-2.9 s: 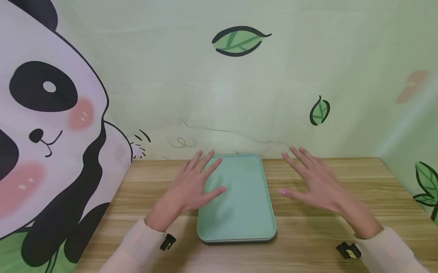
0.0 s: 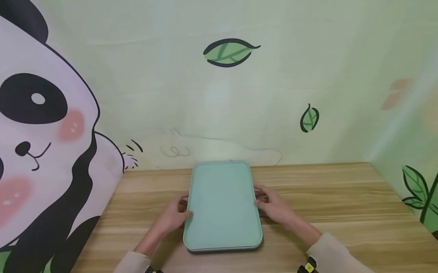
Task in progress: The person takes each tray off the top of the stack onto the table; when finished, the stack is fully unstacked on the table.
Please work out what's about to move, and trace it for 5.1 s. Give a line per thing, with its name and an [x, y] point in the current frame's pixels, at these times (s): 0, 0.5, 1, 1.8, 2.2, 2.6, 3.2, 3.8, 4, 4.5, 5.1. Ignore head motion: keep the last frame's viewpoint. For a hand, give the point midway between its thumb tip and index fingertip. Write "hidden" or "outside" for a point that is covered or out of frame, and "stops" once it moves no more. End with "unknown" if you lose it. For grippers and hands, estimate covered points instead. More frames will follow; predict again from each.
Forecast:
mint green tray: [222, 205] [221, 204] [219, 203] [217, 204] [214, 204] [202, 200] [169, 198] [149, 206] [147, 208] stops
left hand: [192, 198] [188, 196] [187, 196] [185, 202] [181, 200] [169, 199] [138, 201] [121, 207] [120, 210] stops

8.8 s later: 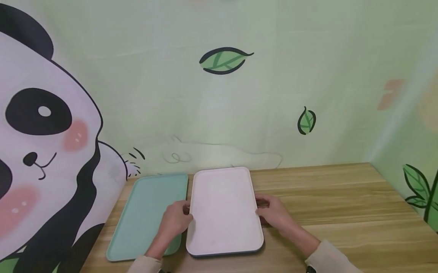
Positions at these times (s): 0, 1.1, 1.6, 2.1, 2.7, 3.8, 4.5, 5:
white tray: [224, 210] [216, 209] [216, 209] [216, 209] [216, 209] [216, 207] [220, 207] [247, 212]
right hand: [250, 200] [242, 198] [241, 199] [241, 199] [242, 199] [240, 194] [245, 193] [270, 198]

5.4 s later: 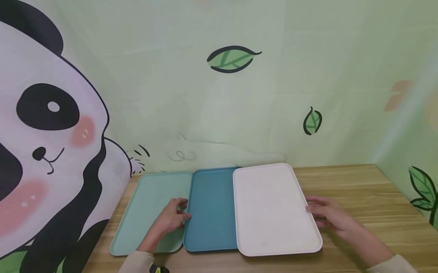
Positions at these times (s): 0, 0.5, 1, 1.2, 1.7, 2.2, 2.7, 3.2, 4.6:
white tray: [272, 208] [290, 203] [292, 205] [291, 204] [293, 206] [299, 207] stops
teal blue tray: [217, 209] [217, 209] [217, 209] [217, 209] [217, 209] [217, 209] [217, 209] [228, 209] [225, 202]
right hand: [294, 199] [310, 195] [309, 196] [307, 195] [308, 195] [295, 190] [252, 198] [246, 199] [244, 193]

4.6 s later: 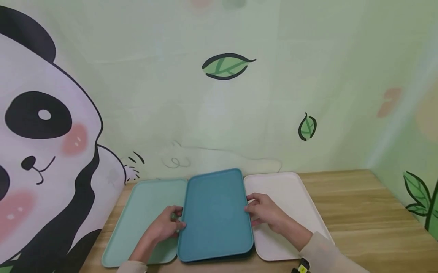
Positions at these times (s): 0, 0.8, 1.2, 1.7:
teal blue tray: [216, 215] [216, 213] [218, 211] [252, 204]
right hand: [240, 200] [240, 197] [244, 194] [275, 186]

